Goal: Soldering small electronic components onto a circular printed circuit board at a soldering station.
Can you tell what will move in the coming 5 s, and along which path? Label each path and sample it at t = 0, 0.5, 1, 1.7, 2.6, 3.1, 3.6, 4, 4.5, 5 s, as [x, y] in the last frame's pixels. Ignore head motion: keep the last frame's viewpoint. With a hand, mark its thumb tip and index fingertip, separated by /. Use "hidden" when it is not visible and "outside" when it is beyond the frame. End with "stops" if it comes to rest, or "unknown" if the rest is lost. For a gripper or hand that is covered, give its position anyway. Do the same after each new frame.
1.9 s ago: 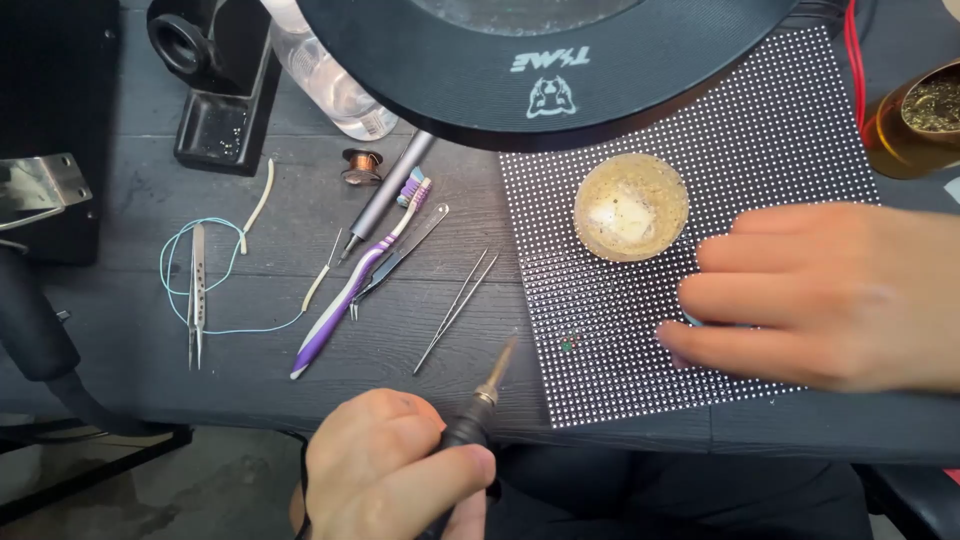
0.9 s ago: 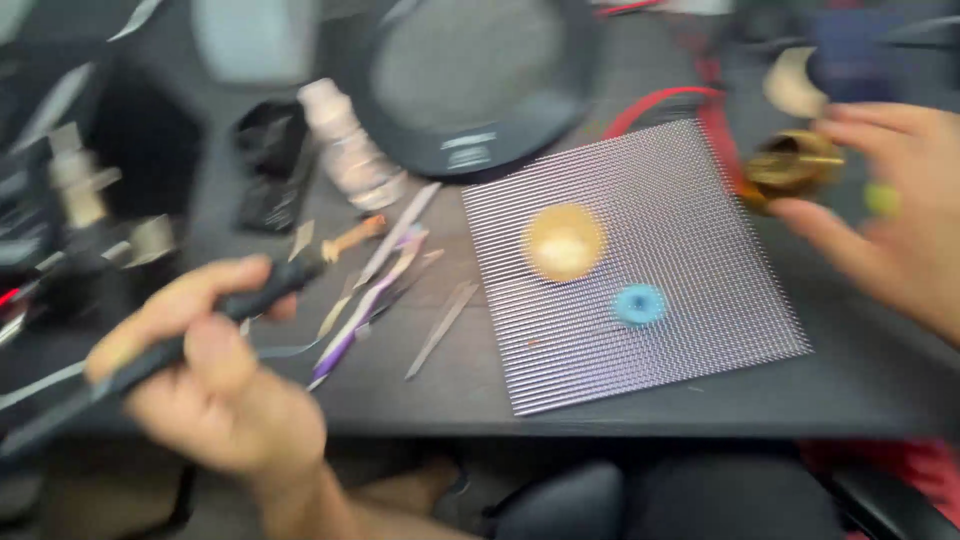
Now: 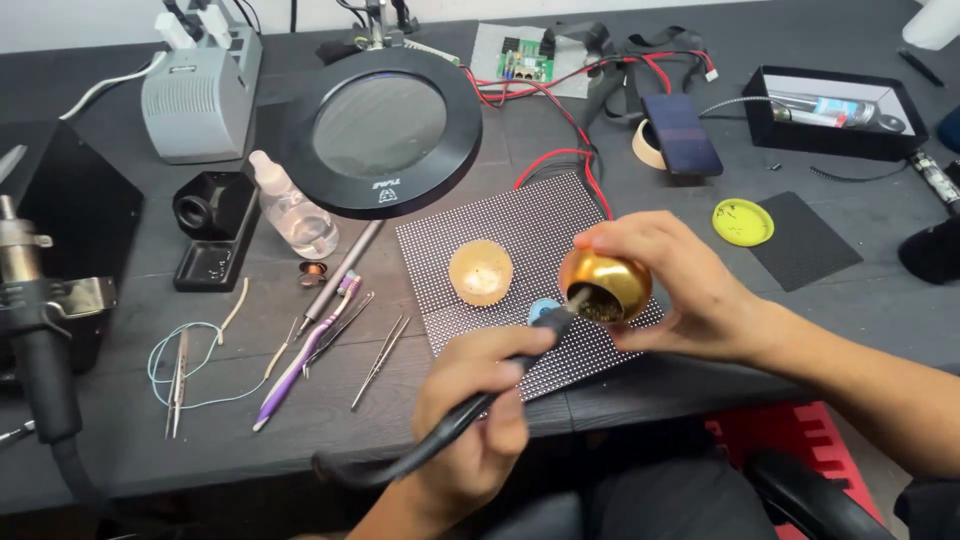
black soldering iron: [480, 397] [592, 440] [792, 399] [827, 347] [830, 347] [824, 345] [817, 361] [817, 351] [815, 349] [798, 334]
gold tip cleaner pot with brass wool: [606, 285] [679, 323] [791, 348] [802, 343] stops
left hand: [508, 389]/[511, 376] [611, 480]/[623, 429] [809, 392]/[824, 384] [835, 330]/[828, 341] [862, 329]/[843, 340] [842, 325]/[826, 348] [862, 335]/[852, 358] [851, 331]/[843, 352] [809, 338]/[797, 344] [812, 330]/[794, 321]
right hand: [603, 321]/[596, 243] [666, 358]/[668, 280] [791, 380]/[791, 312] [783, 363]/[804, 302] [793, 369]/[807, 303] [789, 368]/[808, 302] [790, 371]/[804, 307] [792, 372]/[806, 307] [803, 374]/[824, 309] [790, 373]/[808, 306]

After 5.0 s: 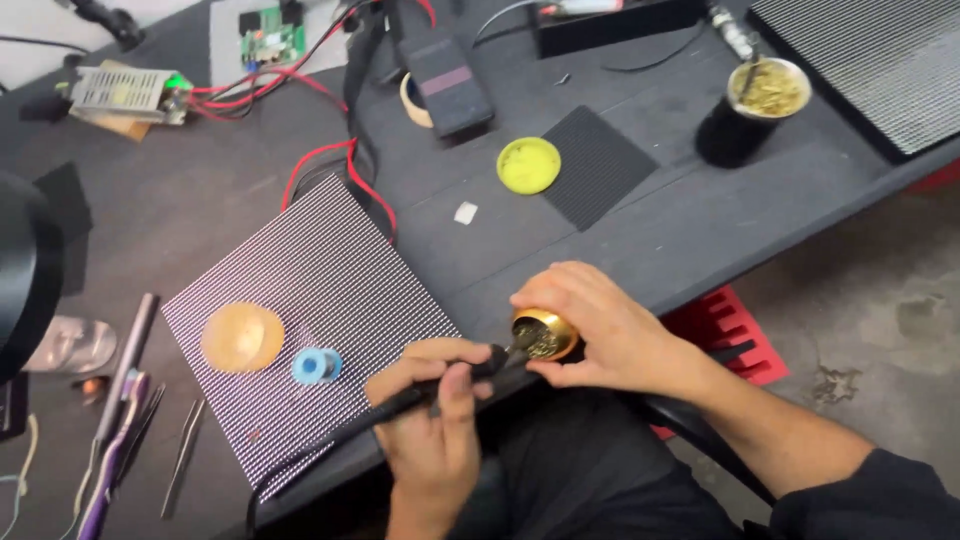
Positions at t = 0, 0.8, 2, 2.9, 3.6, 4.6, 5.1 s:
black soldering iron: [435, 387] [460, 400] [470, 401] [362, 470] [460, 429] [450, 403] [451, 403]
left hand: [453, 374]/[432, 372] [494, 383]/[485, 380] [506, 375]/[497, 376] [325, 496]/[321, 481] [500, 406]/[510, 413] [474, 374]/[498, 376] [490, 370]/[521, 376]

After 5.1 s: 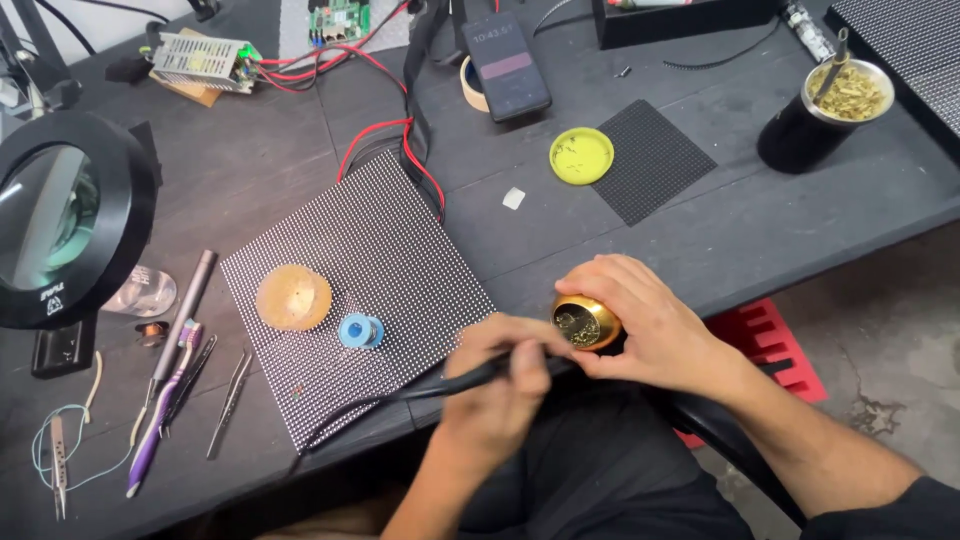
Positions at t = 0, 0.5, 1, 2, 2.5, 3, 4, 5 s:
black soldering iron: [504, 364] [398, 409] [367, 428] outside outside outside stops
gold tip cleaner pot with brass wool: [585, 321] [585, 324] [573, 328] [553, 337] [551, 335] [517, 301] [316, 272] hidden
blue solder spool: [360, 330] [360, 330] [360, 330] [360, 330] [360, 330] [360, 330] [372, 332] [428, 282]
curved-tip steel tweezers: [230, 403] [230, 403] [230, 403] [230, 403] [230, 403] [230, 403] [230, 403] [202, 399]
left hand: [538, 342]/[565, 352] [352, 417]/[353, 403] [300, 443]/[313, 423] outside outside [2, 419]/outside [217, 428]/[172, 427] [174, 409]/[154, 418]
right hand: [567, 350]/[560, 288] [565, 354]/[561, 290] [562, 360]/[553, 292] [542, 357]/[557, 275] [539, 352]/[557, 272] [517, 324]/[521, 244] [296, 390]/[279, 356] [365, 326]/[347, 274]

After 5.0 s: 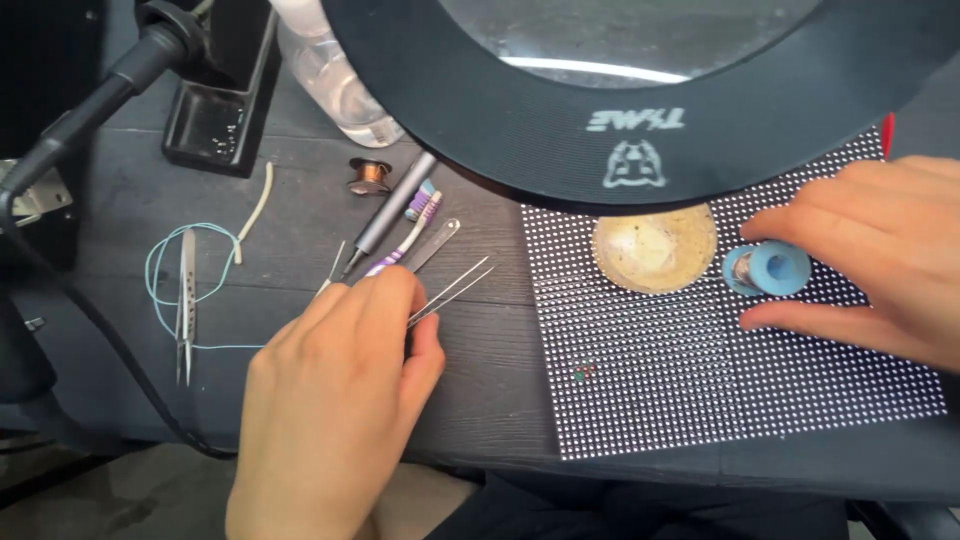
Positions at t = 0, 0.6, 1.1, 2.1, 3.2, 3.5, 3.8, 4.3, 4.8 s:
blue solder spool: [766, 270] [768, 263] [768, 265] [754, 285] [721, 299] [723, 285] [727, 284] [734, 303] [770, 307]
curved-tip steel tweezers: [429, 307] [421, 323] [391, 322] [487, 333] [498, 330] [449, 304] [384, 282] [387, 321] [406, 398]
left hand: [423, 324]/[402, 332] [409, 347]/[400, 341] [377, 347]/[367, 341] [519, 342]/[508, 325] [517, 350]/[519, 342] [496, 302]/[491, 300] [420, 267]/[389, 266] [408, 294]/[353, 309] [330, 251]/[347, 235]
right hand: [746, 327]/[755, 234] [746, 324]/[744, 239] [749, 337]/[747, 236] [716, 298]/[714, 267] [676, 318]/[666, 265] [680, 331]/[677, 261] [695, 325]/[703, 259] [710, 357]/[718, 294] [695, 403]/[697, 340]

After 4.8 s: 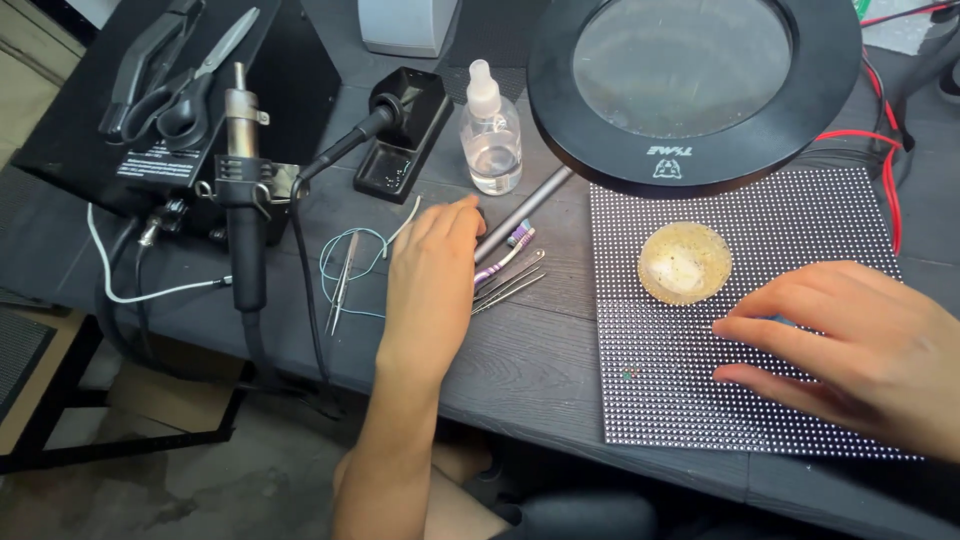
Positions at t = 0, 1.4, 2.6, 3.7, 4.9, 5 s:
small copper wire spool: [480, 220] [650, 351] [673, 361] [696, 391] [699, 383] [706, 394]
left hand: [466, 250]/[480, 241] [659, 378]/[682, 346] [706, 393]/[724, 355] [689, 418]/[732, 397] [704, 408]/[737, 397] [726, 433]/[747, 407]
right hand: [721, 381]/[723, 331] [749, 396]/[718, 374] [740, 439]/[720, 414] [760, 435]/[755, 423] [740, 450]/[739, 437] [739, 446]/[738, 440]

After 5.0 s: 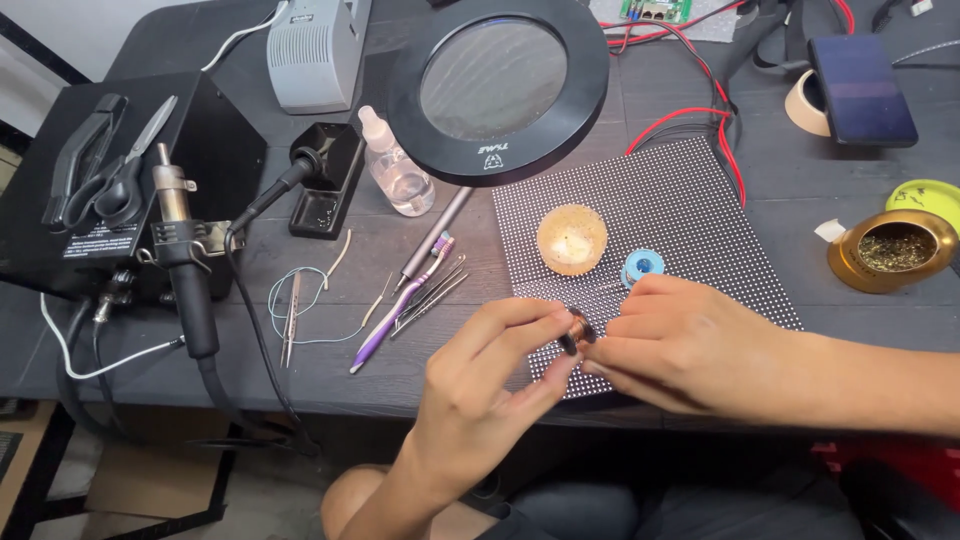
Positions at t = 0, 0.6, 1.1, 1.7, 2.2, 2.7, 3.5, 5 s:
small copper wire spool: [578, 333] [577, 360] [582, 357] [568, 342] [598, 383] [577, 351] [578, 338] [568, 339]
left hand: [568, 348]/[566, 321] [552, 376]/[574, 348] [580, 371]/[571, 337] [555, 355]/[562, 330] [589, 400]/[592, 367] [550, 369]/[572, 342] [567, 350]/[583, 331] [591, 365]/[580, 342]
right hand: [595, 363]/[601, 361] [598, 348]/[586, 332] [591, 368]/[614, 364] [594, 350]/[611, 344] [599, 354]/[585, 345] [601, 351]/[617, 345] [598, 363]/[619, 358] [596, 350]/[627, 353]

